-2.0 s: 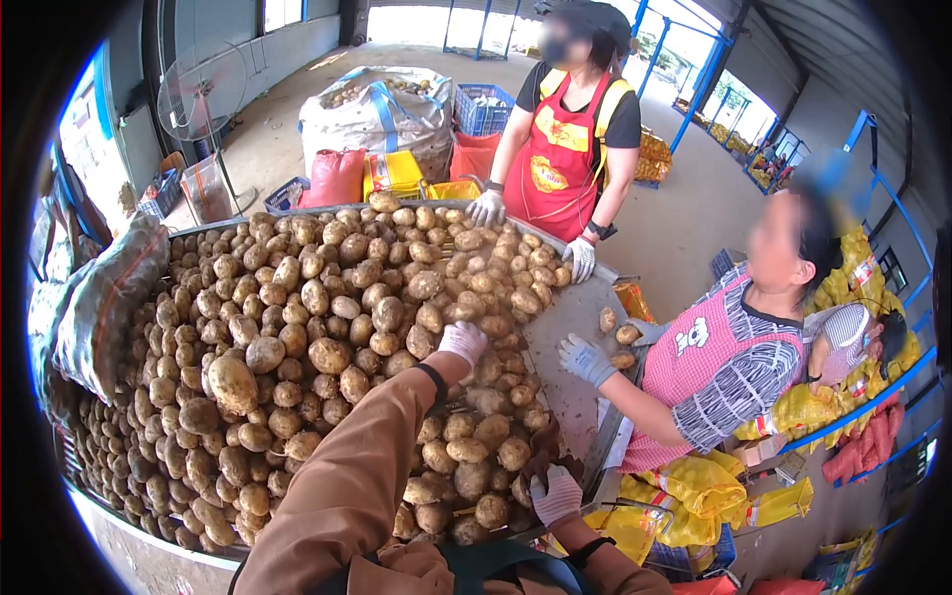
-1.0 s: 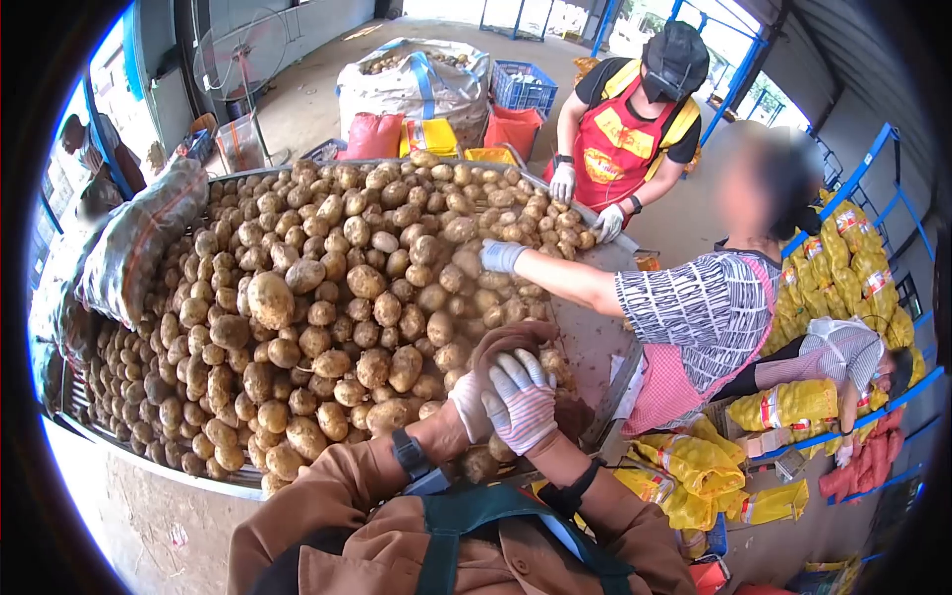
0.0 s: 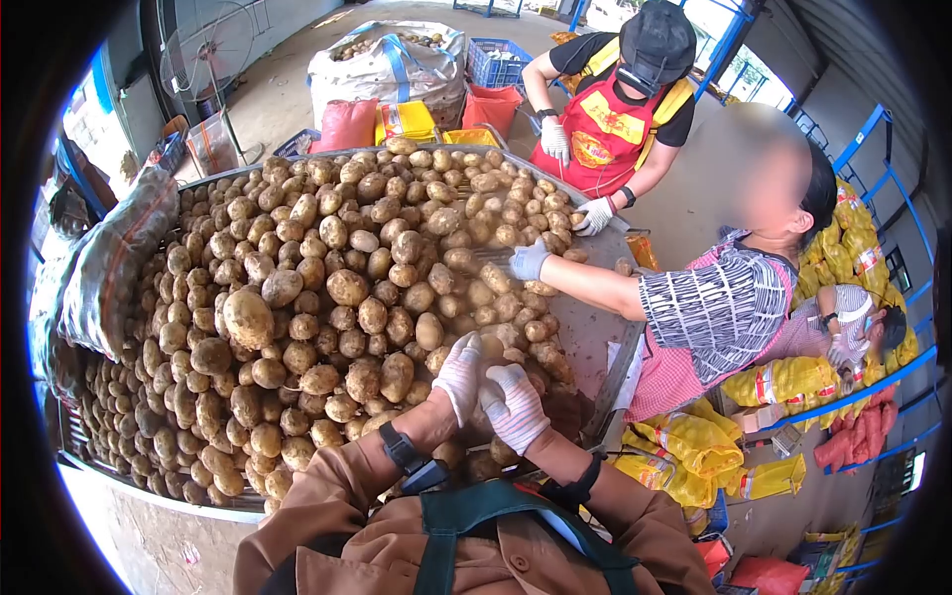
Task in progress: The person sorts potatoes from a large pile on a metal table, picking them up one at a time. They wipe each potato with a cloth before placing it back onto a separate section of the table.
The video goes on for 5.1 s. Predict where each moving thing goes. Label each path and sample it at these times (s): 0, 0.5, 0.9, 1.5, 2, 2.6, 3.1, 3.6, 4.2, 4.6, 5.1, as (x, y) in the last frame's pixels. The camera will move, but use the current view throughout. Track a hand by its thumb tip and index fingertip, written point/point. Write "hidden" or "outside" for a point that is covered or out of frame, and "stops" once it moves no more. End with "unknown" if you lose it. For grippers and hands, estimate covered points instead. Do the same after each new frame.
brown wiping cloth: (498, 399) (528, 402) (524, 393) (539, 432) (556, 414) (548, 397) (549, 410) (557, 404) (562, 416) (582, 420) (586, 430)
oblong yellow potato: hidden (492, 354) (501, 367) (515, 388) (505, 398) (504, 358) (510, 387) (497, 374) (507, 429) (563, 462) (653, 483)
left hand: (475, 339)/(489, 339) (478, 335)/(496, 336) (510, 363)/(520, 354) (529, 399)/(532, 374) (503, 375)/(510, 365) (495, 348)/(515, 354) (509, 360)/(519, 357) (482, 346)/(512, 363) (496, 407)/(506, 408) (559, 442)/(568, 439) (579, 469)/(589, 434)
right hand: (483, 389)/(489, 371) (488, 408)/(495, 390) (512, 390)/(526, 369) (528, 372)/(524, 362) (520, 373)/(509, 371) (501, 411)/(509, 387) (520, 393)/(531, 363) (511, 431)/(500, 401) (555, 452)/(554, 421) (583, 484)/(592, 440) (643, 494)/(650, 471)

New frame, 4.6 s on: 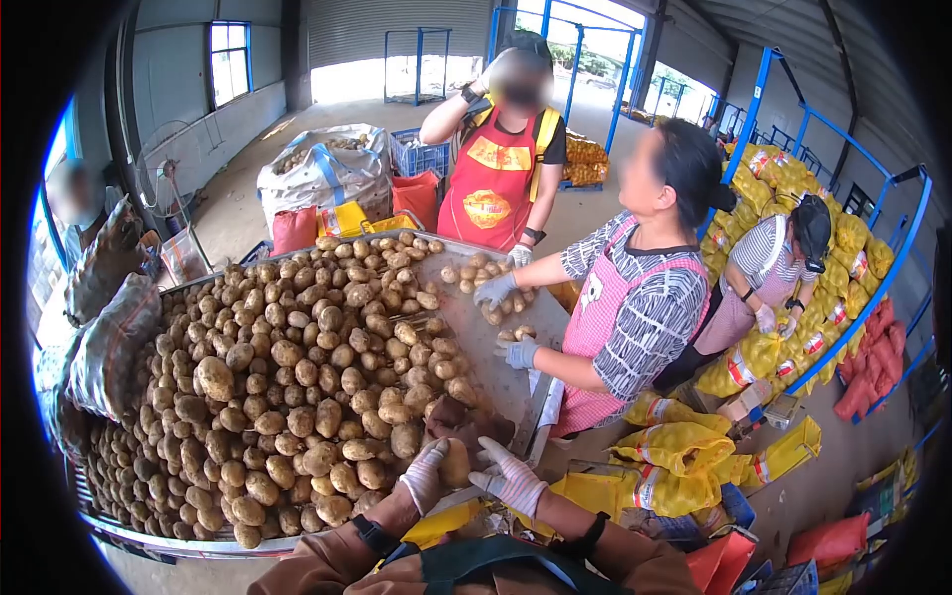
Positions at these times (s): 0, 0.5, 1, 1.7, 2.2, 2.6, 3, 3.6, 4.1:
brown wiping cloth: (464, 422) (481, 436) (480, 430) (480, 431) (477, 431) (475, 433) (470, 426) (444, 431) (450, 426)
oblong yellow potato: (455, 463) (581, 481) hidden hidden hidden hidden hidden hidden hidden
left hand: (443, 442)/(458, 442) (482, 473)/(480, 437) (470, 469)/(466, 435) (470, 467)/(467, 434) (468, 470)/(466, 435) (470, 469)/(468, 437) (469, 466)/(467, 435) (370, 433)/(363, 418) (355, 375)/(347, 372)
right hand: (472, 478)/(480, 440) (567, 492)/(576, 471) (604, 523)/(609, 517) (602, 511)/(607, 508) (596, 525)/(605, 515) (594, 532)/(598, 529) (597, 515)/(598, 520) (444, 455)/(452, 416) (445, 438)/(460, 405)

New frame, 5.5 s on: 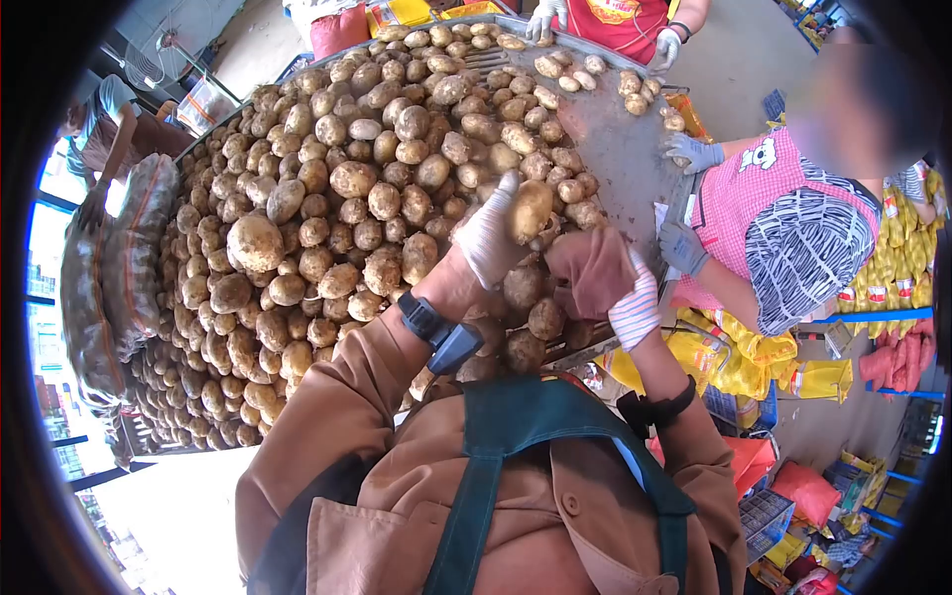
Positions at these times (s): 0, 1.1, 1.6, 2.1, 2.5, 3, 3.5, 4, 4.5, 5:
brown wiping cloth: (591, 269) (580, 240) (563, 252) (573, 254) (578, 299) (623, 252) (592, 247) (599, 264) stops
oblong yellow potato: (530, 210) (562, 259) (553, 245) (543, 232) (553, 232) (516, 215) (530, 268) (595, 315) (630, 352) (626, 371)
left hand: (513, 176)/(545, 190) (555, 213)/(569, 204) (537, 204)/(552, 205) (524, 208)/(549, 209) (551, 225)/(549, 204) (488, 185)/(519, 196) (514, 228)/(541, 236) (583, 273)/(612, 284) (629, 319)/(655, 323) (619, 343)/(633, 349)
right hand: (617, 254)/(602, 237) (579, 232)/(584, 212) (563, 290)/(560, 272) (560, 283)/(566, 263) (569, 271)/(557, 246) (620, 253)/(629, 235) (585, 299)/(593, 267) (610, 355)/(622, 313) (656, 374)/(660, 346) (673, 393)/(674, 368)

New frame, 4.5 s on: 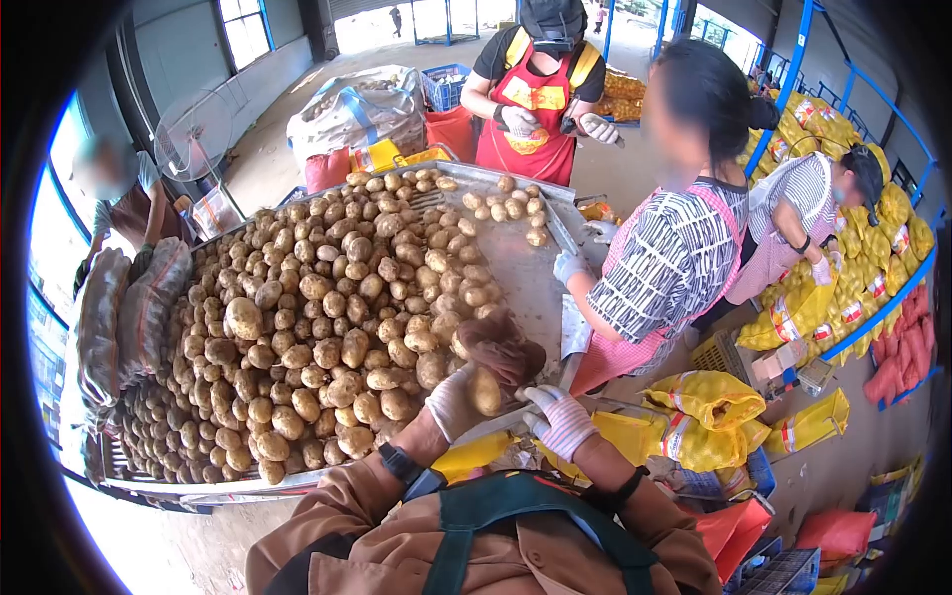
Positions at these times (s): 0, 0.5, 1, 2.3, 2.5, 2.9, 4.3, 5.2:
oblong yellow potato: (485, 390) (497, 414) (516, 414) (503, 414) (500, 411) (508, 405) (466, 397) (596, 418)
left hand: (475, 360)/(506, 366) (484, 390)/(499, 395) (508, 387)/(519, 396) (496, 386)/(505, 394) (494, 385)/(503, 391) (502, 380)/(511, 388) (462, 372)/(481, 372) (502, 412)/(497, 379)
right hand: (528, 417)/(527, 392) (548, 433)/(546, 411) (570, 436)/(570, 416) (566, 420)/(564, 402) (565, 420)/(563, 405) (568, 423)/(567, 409) (537, 408)/(534, 397) (587, 430)/(593, 406)

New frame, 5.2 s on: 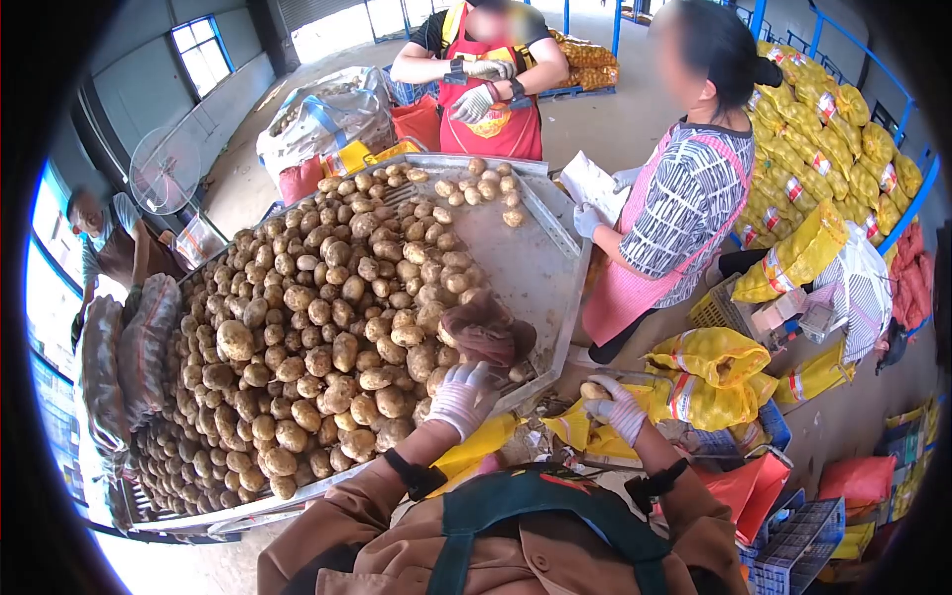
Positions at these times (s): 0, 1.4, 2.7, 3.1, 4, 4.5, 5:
brown wiping cloth: (488, 332) (488, 332) (469, 330) (488, 338) (498, 337) (504, 343) (490, 348)
oblong yellow potato: (593, 391) (653, 447) hidden hidden hidden hidden hidden
round brown potato: hidden hidden hidden hidden hidden (350, 279) (383, 353)
left hand: (495, 397)/(486, 364) (459, 405)/(457, 376) (450, 405)/(452, 381) (437, 402)/(439, 380) (355, 293)/(356, 279) (336, 273)/(340, 263) (365, 332)/(387, 330)
right hand: (585, 404)/(588, 379) (665, 429)/(654, 428) (474, 354)/(477, 333) (456, 323)/(469, 309) (483, 310)/(492, 299) (505, 329)/(509, 316) (486, 335)/(485, 325)

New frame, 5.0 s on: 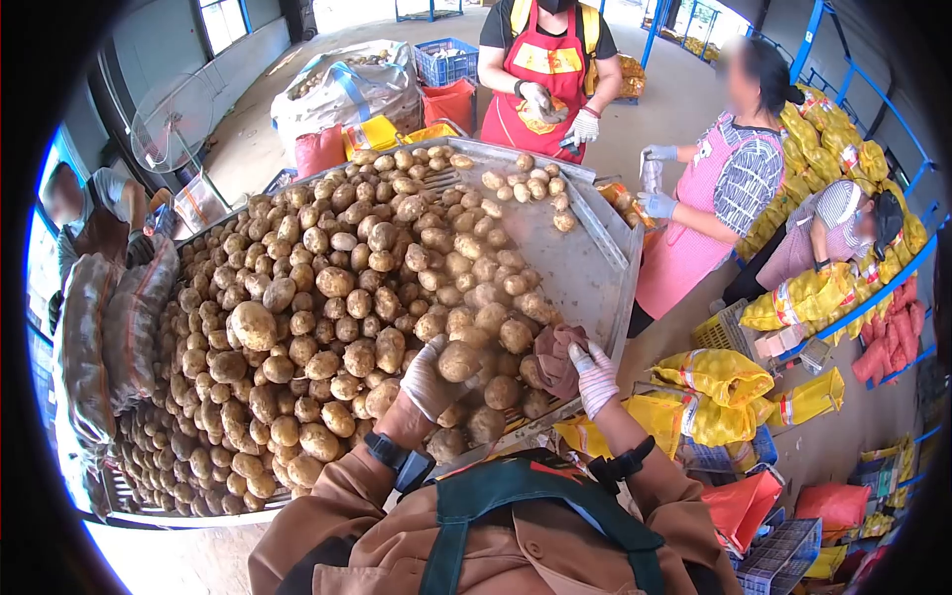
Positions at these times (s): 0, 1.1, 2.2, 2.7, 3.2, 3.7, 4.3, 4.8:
brown wiping cloth: (558, 358) (580, 377) (546, 355) (538, 358) (545, 365) stops
round brown potato: (460, 361) (527, 407) (451, 337) (447, 344) (445, 354) (446, 357) (449, 361) (449, 353)
left hand: (442, 336)/(463, 335) (509, 384)/(531, 380) (436, 309)/(471, 316) (434, 316)/(461, 321) (432, 325)/(463, 331) stops
right hand: (571, 348)/(567, 337) (618, 372)/(611, 365) (532, 326)/(532, 317) (520, 332)/(521, 321) (529, 340)/(529, 329) (529, 343)/(529, 334) (527, 345)/(527, 335) (534, 340)/(537, 331)

